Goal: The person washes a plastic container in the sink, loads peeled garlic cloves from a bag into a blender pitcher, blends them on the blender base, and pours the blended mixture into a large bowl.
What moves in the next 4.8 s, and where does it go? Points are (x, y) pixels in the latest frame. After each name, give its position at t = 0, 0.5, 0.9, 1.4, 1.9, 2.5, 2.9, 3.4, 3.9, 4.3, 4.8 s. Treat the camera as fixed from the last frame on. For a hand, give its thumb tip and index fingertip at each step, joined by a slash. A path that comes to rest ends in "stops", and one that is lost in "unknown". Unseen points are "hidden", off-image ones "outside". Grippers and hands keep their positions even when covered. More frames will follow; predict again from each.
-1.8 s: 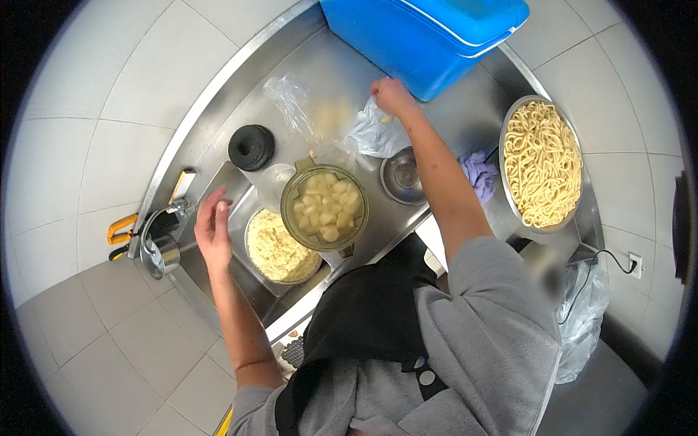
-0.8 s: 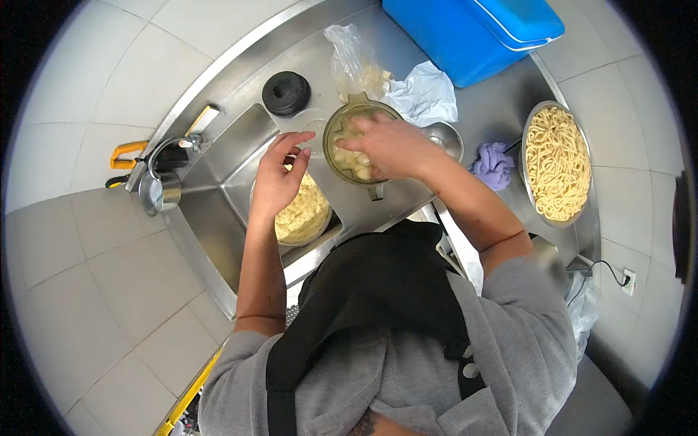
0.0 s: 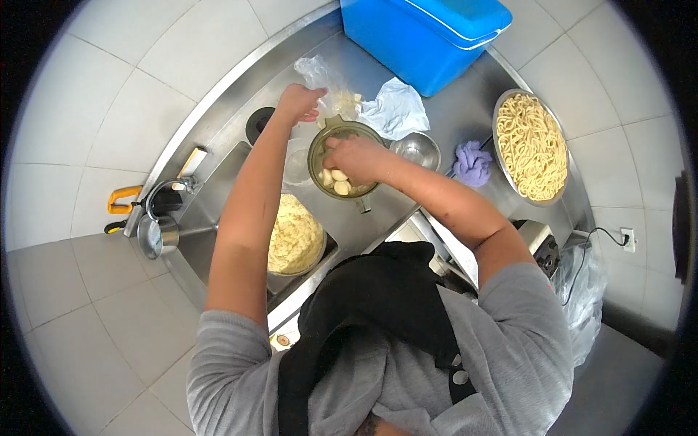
clear plastic bag of garlic: (329, 89) (320, 96) (319, 95) (324, 97) (325, 99) (324, 94) (325, 96) (318, 99) (323, 96) stops
handful of peeled garlic cloves: hidden (336, 153) (338, 84) hidden hidden hidden hidden hidden hidden hidden hidden
handful of peeled garlic cloves: hidden hidden hidden hidden hidden hidden (338, 154) (328, 97) hidden hidden hidden
left hand: (320, 94)/(315, 102) (303, 94)/(309, 94) (305, 92)/(315, 89) (300, 88)/(309, 84) (305, 96)/(311, 94) (300, 91)/(299, 84) (303, 92)/(307, 85) (304, 94)/(310, 83) (300, 91)/(303, 81) (306, 96)/(307, 86) (306, 98)/(307, 87)
right hand: (355, 176)/(334, 171) (346, 164)/(330, 155) (328, 97)/(323, 89) (330, 92)/(326, 93) (352, 177)/(324, 170) (351, 176)/(332, 170) (355, 173)/(333, 157) (329, 110)/(321, 101) (342, 137)/(325, 133) (358, 176)/(332, 174) (368, 174)/(338, 176)

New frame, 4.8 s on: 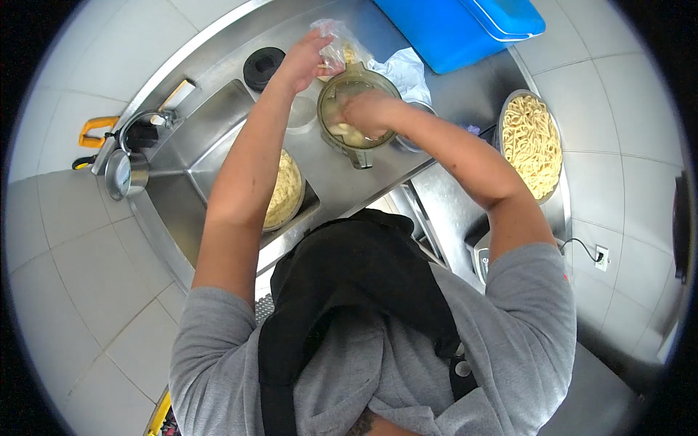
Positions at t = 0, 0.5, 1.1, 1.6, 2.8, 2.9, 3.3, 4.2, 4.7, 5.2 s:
clear plastic bag of garlic: (340, 49) (343, 48) (338, 40) (335, 25) (332, 52) (334, 50) (337, 51) (343, 41) (365, 3) (358, 33)
crumpled white plastic bag: (401, 73) (401, 73) (401, 73) (401, 73) (401, 73) (401, 73) (401, 73) (401, 73) (433, 27) hidden
handful of peeled garlic cloves: hidden hidden (358, 77) (329, 44) hidden hidden hidden hidden hidden hidden
left hand: (329, 38)/(331, 29) (332, 38)/(336, 28) (326, 37)/(330, 25) (314, 9)/(324, 4) (315, 38)/(307, 29) (315, 38)/(306, 28) (321, 40)/(310, 30) (300, 8)/(314, 4) outside outside
right hand: (375, 130)/(341, 127) (364, 123)/(341, 125) (371, 92)/(351, 83) (332, 52)/(318, 38) (363, 126)/(346, 126) (363, 126)/(344, 123) (370, 118)/(340, 105) (352, 52)/(367, 51) outside (394, 37)/(380, 28)

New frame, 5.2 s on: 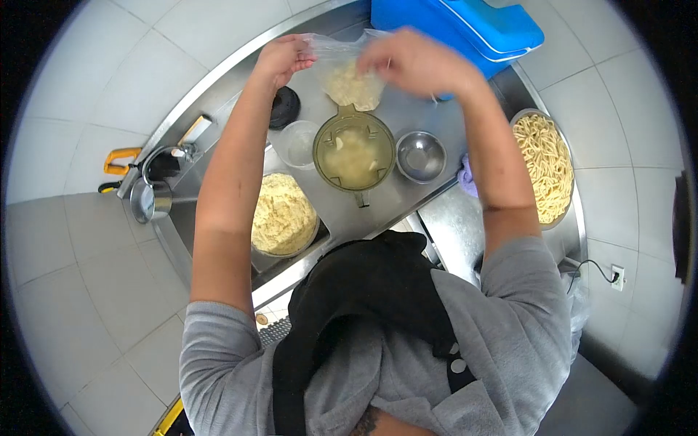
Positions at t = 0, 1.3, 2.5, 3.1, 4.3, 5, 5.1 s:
translucent green blender pitcher: (353, 152) (353, 152) (353, 152) (351, 157) (268, 191) (432, 268) (448, 280)
clear plastic bag of garlic: (349, 73) (354, 78) (345, 79) (346, 88) stops
left hand: (305, 43)/(312, 39) (311, 72)/(319, 55) (318, 68)/(322, 48) (256, 153)/(254, 143) (223, 250)/(218, 239) (262, 138)/(259, 124) (272, 130)/(271, 108)
right hand: (374, 81)/(360, 72) (366, 168)/(350, 166) (342, 86)/(334, 73) (393, 141)/(397, 153) (324, 176)/(321, 173) (465, 295)/(453, 296) (474, 307)/(461, 310)

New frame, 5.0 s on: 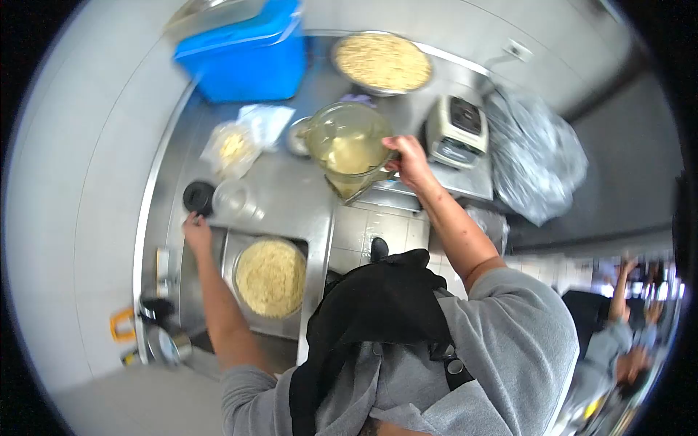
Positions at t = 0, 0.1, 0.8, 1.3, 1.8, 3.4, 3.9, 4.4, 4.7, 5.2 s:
translucent green blender pitcher: (349, 148) (368, 146) (509, 88) (500, 90) (502, 97) (490, 96) (497, 95) (493, 95) stops
black round blender lid: (200, 197) (200, 196) (183, 128) (477, 38) (522, 69) (523, 73) (521, 67) (522, 72) (513, 71) (515, 73)
left hand: (203, 218)/(195, 211) (207, 211)/(195, 198) (198, 137)/(183, 130) (494, 56)/(483, 29) (530, 88)/(527, 66) (542, 89)/(532, 65) (536, 82)/(530, 54) (532, 87)/(532, 62) (541, 77)/(526, 54) (532, 69)/(520, 56)
right hand: (387, 137)/(386, 150) (408, 139)/(408, 153) (542, 94)/(531, 92) (530, 90)/(514, 101) (533, 114)/(510, 114) (524, 111)/(509, 104) (528, 112)/(507, 115) (525, 112)/(506, 113) (518, 123)/(506, 120) (479, 152)/(481, 150)

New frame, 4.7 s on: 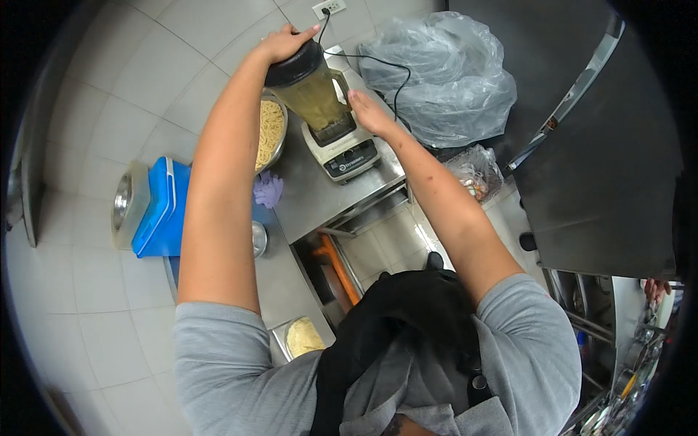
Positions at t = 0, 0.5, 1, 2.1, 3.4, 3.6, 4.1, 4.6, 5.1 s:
translucent green blender pitcher: (311, 96) (314, 97) (314, 97) (314, 97) (314, 97) (312, 98) (236, 120) (210, 303) (261, 365)
black round blender lid: (293, 63) (295, 64) (295, 64) (295, 64) (295, 64) (290, 64) (159, 112) (197, 390) (310, 418)
left hand: (317, 33)/(298, 26) (308, 35)/(298, 33) (311, 33)/(297, 33) (311, 32)/(292, 30) (321, 38)/(291, 37) (315, 54)/(288, 32) (165, 85)/(171, 80) (184, 412)/(177, 400) (299, 433)/(297, 426)
right hand: (352, 94)/(350, 97) (363, 144)/(372, 133) (364, 147)/(373, 132) (362, 144)/(371, 134) (339, 87)/(348, 83) (321, 62)/(329, 85) (226, 86)/(244, 102) (186, 301)/(203, 305) (232, 370)/(240, 361)

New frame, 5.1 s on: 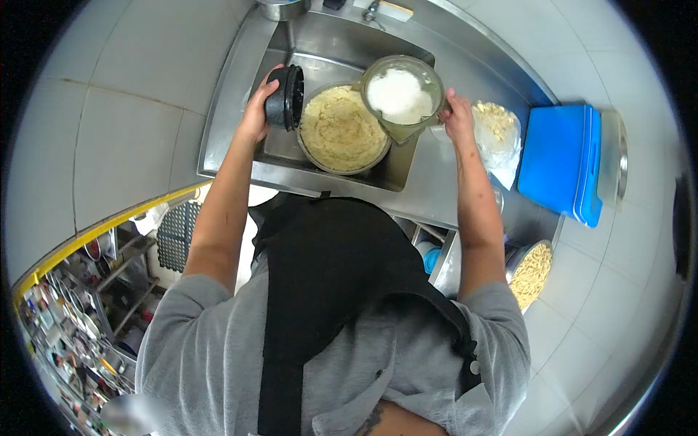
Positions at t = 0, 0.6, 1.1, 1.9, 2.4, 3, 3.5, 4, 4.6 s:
translucent green blender pitcher: (402, 96) (376, 93) (372, 92) (384, 79) (387, 78) (388, 86) (388, 75) (374, 72) (389, 82)
black round blender lid: (285, 98) (290, 125) (300, 128) (287, 132) (280, 132) (253, 131) (228, 157) (226, 148) (220, 138)
left hand: (276, 82)/(285, 70) (280, 111)/(281, 102) (291, 113)/(293, 106) (275, 117)/(283, 110) (267, 116)/(277, 110) (218, 129)/(246, 120) (202, 162)/(202, 151) (218, 135)/(208, 126) (373, 15)/(382, 14)
right hand: (448, 90)/(444, 110) (381, 83)/(404, 71) (372, 103)/(384, 86) (367, 110)/(383, 94) (354, 123)/(371, 103) (382, 104)/(405, 88) (416, 61)/(423, 74) (405, 60)/(403, 75) (409, 85)/(402, 99)

